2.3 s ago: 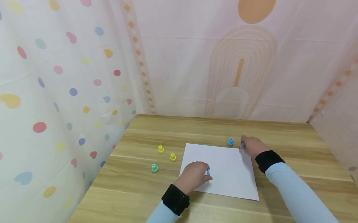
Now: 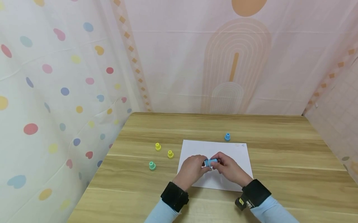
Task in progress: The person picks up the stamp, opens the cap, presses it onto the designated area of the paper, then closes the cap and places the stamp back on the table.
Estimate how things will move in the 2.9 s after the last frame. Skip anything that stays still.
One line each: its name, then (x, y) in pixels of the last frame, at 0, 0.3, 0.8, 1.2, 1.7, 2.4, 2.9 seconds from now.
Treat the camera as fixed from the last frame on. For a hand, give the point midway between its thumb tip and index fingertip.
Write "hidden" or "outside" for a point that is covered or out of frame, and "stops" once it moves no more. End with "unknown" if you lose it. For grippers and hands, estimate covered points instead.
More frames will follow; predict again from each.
blue stamp: (213, 162) (213, 162) (210, 163) (210, 163) (212, 161) (219, 152) (221, 138)
blue stamp cap: (206, 164) (207, 164) (205, 166) (205, 164) (208, 163) (216, 154) (219, 140)
left hand: (201, 167) (203, 167) (200, 168) (200, 167) (197, 166) (192, 175) (191, 177)
right hand: (202, 161) (202, 163) (199, 164) (199, 163) (201, 161) (209, 152) (211, 138)

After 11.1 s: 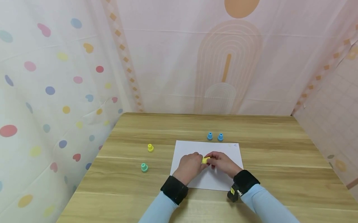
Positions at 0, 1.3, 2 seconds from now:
yellow stamp: (207, 160) (214, 153) hidden
right hand: (197, 158) (205, 152) unknown

